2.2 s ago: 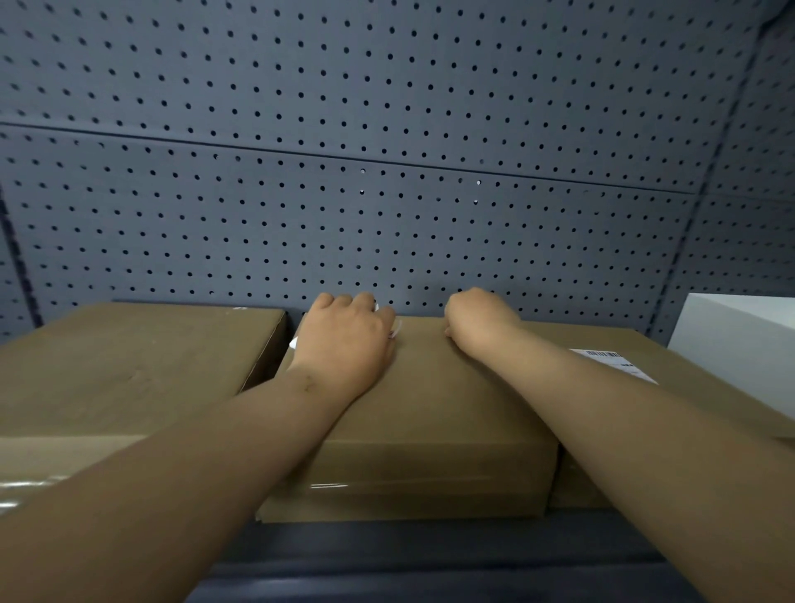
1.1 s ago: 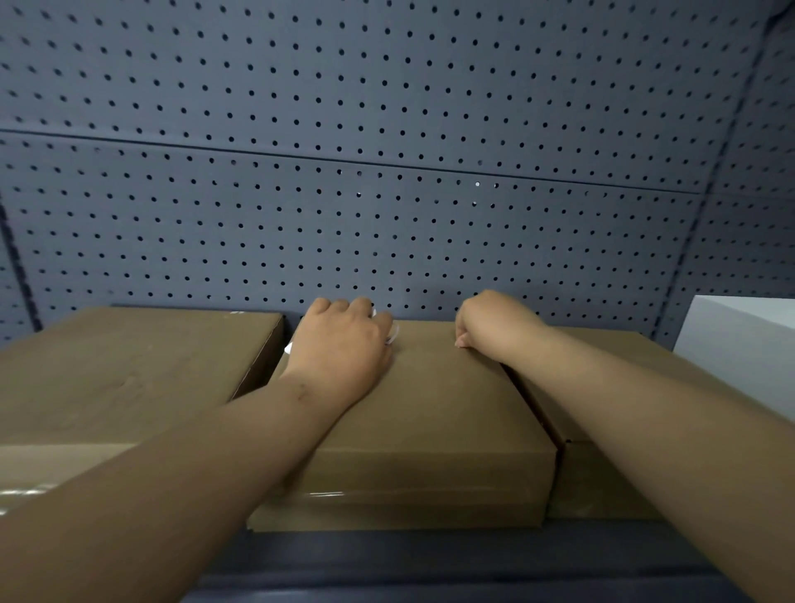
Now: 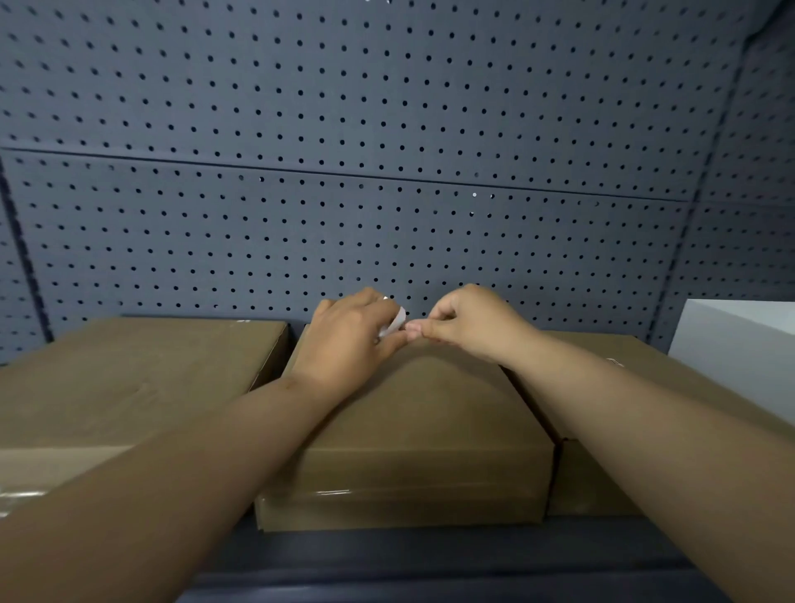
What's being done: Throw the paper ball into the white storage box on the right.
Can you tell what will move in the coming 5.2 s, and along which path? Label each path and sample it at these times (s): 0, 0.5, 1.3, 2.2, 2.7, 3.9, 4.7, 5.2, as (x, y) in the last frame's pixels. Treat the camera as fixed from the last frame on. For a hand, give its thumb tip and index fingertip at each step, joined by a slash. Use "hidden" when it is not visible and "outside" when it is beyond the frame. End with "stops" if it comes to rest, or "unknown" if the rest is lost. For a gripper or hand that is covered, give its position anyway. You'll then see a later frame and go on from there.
crumpled white paper ball: (393, 323) (402, 327) (273, 344) (284, 336) (275, 332) (276, 346) (278, 342) (428, 323)
left hand: (412, 325)/(384, 333) (421, 332)/(394, 345) (355, 328)/(356, 327) (357, 338)/(365, 332) (364, 332)/(367, 326) (365, 341)/(366, 334) (366, 341)/(372, 330) (426, 325)/(436, 314)
right hand: (402, 323)/(431, 341) (412, 329)/(429, 332) (435, 342)/(441, 357) (443, 368)/(445, 377) (476, 379)/(482, 388) (410, 341)/(415, 350) (440, 395)/(444, 405) (560, 325)/(568, 344)

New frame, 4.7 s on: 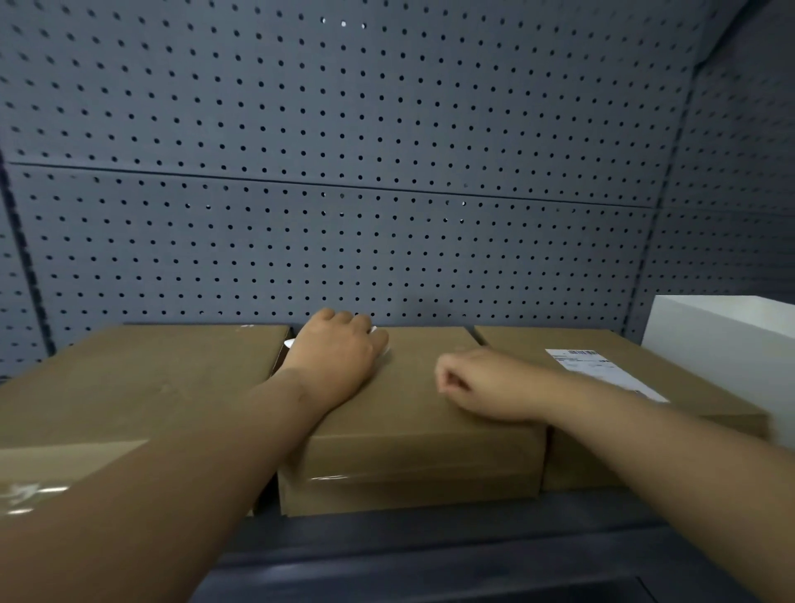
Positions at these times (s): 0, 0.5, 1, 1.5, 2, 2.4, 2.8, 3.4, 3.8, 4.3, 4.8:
crumpled white paper ball: (289, 343) (430, 321) (722, 271) outside outside outside outside (786, 351) outside (792, 357) outside
left hand: (371, 340)/(376, 330) (428, 322)/(436, 313) (679, 259)/(681, 255) outside outside outside/(785, 318) outside outside/(787, 334) (785, 334)/outside (793, 330)/(770, 330) (792, 316)/(778, 324)
right hand: (443, 386)/(446, 395) (547, 320)/(554, 336) (780, 261)/(775, 272) outside outside outside outside outside outside outside outside

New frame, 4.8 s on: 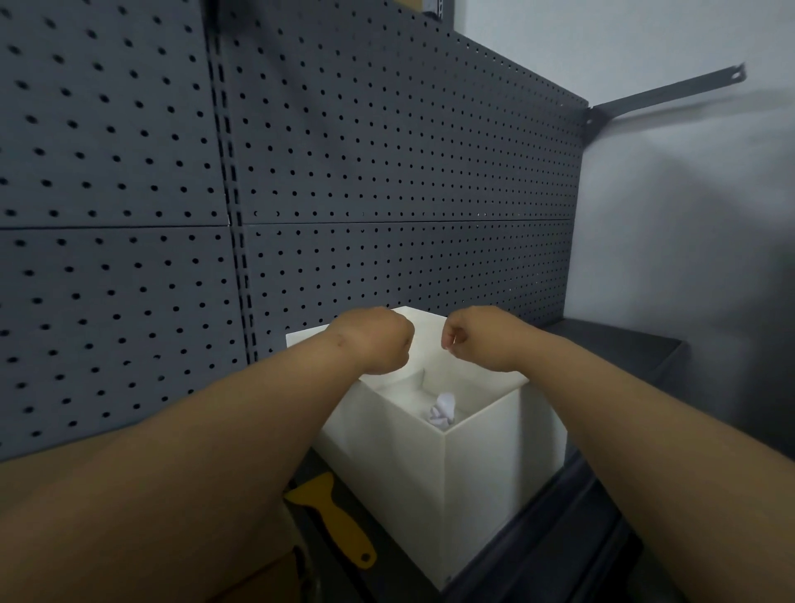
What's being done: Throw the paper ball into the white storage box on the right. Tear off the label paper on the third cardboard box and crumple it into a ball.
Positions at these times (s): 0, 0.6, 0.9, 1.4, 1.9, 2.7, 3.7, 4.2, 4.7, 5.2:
left hand: (396, 340)/(395, 347) (200, 329)/(167, 354) outside outside outside outside outside outside outside outside
right hand: (453, 341)/(443, 346) (304, 310)/(337, 325) (124, 375)/(170, 397) (56, 470)/(95, 478) (137, 465)/(161, 471) (137, 450)/(154, 462) (106, 477)/(138, 474) (155, 461)/(170, 471) (141, 446)/(156, 455) (144, 463)/(153, 478)

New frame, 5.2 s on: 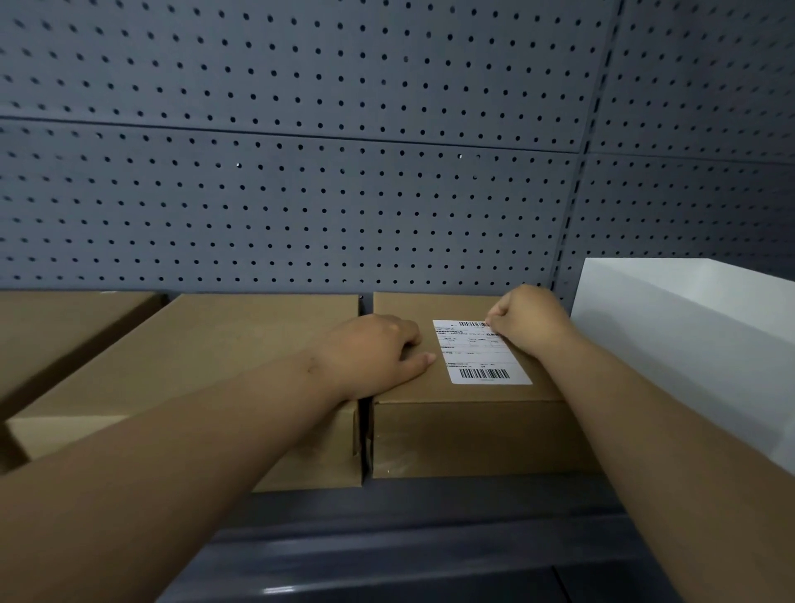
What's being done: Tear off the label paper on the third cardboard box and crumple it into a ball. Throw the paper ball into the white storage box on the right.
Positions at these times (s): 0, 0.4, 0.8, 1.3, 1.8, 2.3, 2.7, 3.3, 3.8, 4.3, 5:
white barcode label paper: (479, 352) (479, 352) (480, 352) (478, 348) (474, 338) (480, 354) (465, 368) (483, 274) (442, 278) (397, 280) (399, 303)
left hand: (434, 350)/(411, 347) (435, 351)/(410, 350) (442, 354)/(416, 345) (450, 373)/(417, 349) (449, 371)/(408, 355) (454, 380)/(411, 360) (453, 381)/(420, 350) (465, 323)/(412, 277) (420, 180)/(465, 242) (393, 247)/(391, 263) (409, 293)/(399, 294)
right hand: (500, 316)/(495, 329) (503, 319)/(500, 335) (483, 308)/(488, 327) (465, 309)/(470, 313) (460, 282)/(469, 296) (437, 323)/(436, 301) (429, 321)/(431, 323) (482, 194)/(498, 234) (458, 201)/(451, 229) (483, 324)/(486, 327) (442, 305)/(445, 308)

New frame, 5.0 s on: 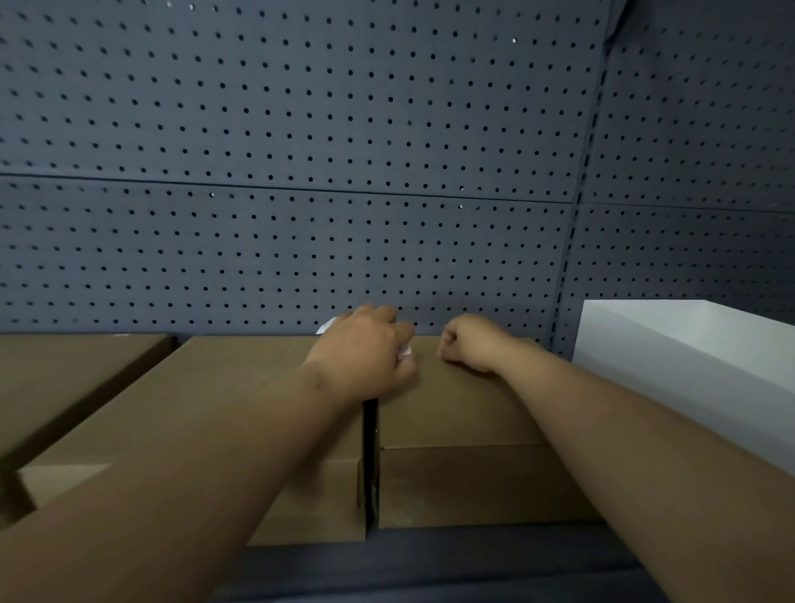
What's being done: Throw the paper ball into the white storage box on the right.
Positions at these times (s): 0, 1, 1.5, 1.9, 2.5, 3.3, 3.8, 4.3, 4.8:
left hand: (414, 339)/(404, 339) (409, 333)/(400, 330) (410, 338)/(400, 334) (407, 341)/(399, 340) (410, 342)/(402, 338) (411, 336)/(403, 336) (414, 340)/(406, 338) (402, 336)/(396, 333) (395, 329)/(391, 327)
right hand: (446, 348)/(449, 350) (441, 353)/(450, 356) (449, 351)/(456, 356) (450, 351)/(457, 352) (465, 347)/(469, 360) (498, 382)/(501, 396) (500, 386)/(501, 397) (441, 354)/(447, 364) (455, 347)/(454, 363)

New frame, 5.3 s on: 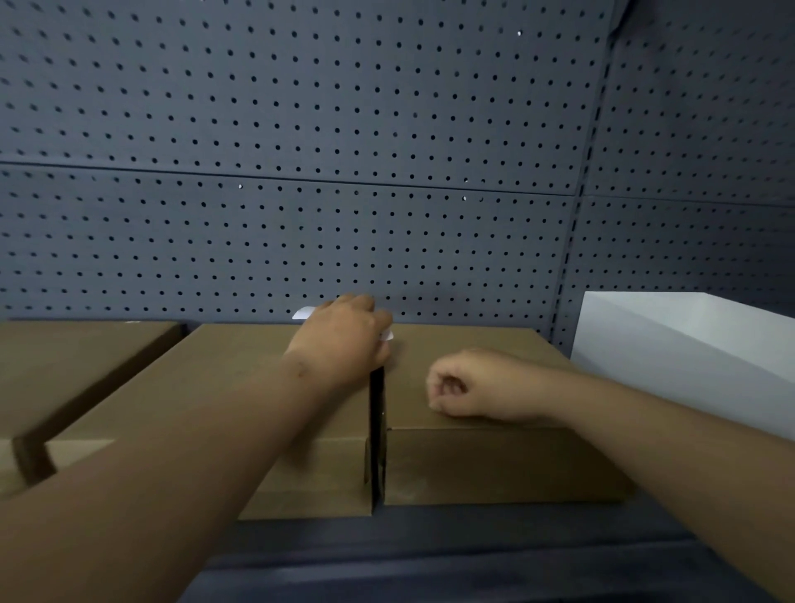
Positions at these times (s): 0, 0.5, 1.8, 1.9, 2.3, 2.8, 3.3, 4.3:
white barcode label paper: (386, 334) (404, 335) (400, 326) (400, 328) (393, 328) (394, 329) (447, 309) (793, 325)
left hand: (390, 323)/(386, 321) (408, 324)/(401, 320) (406, 312)/(401, 307) (405, 314)/(400, 311) (398, 316)/(393, 312) (397, 316)/(392, 313) (448, 296)/(447, 287) (764, 300)/(762, 298)
right hand: (430, 401)/(428, 406) (500, 373)/(501, 380) (447, 342)/(453, 354) (455, 339)/(457, 348) (444, 340)/(448, 345) (457, 337)/(460, 349) (501, 380)/(509, 390) outside

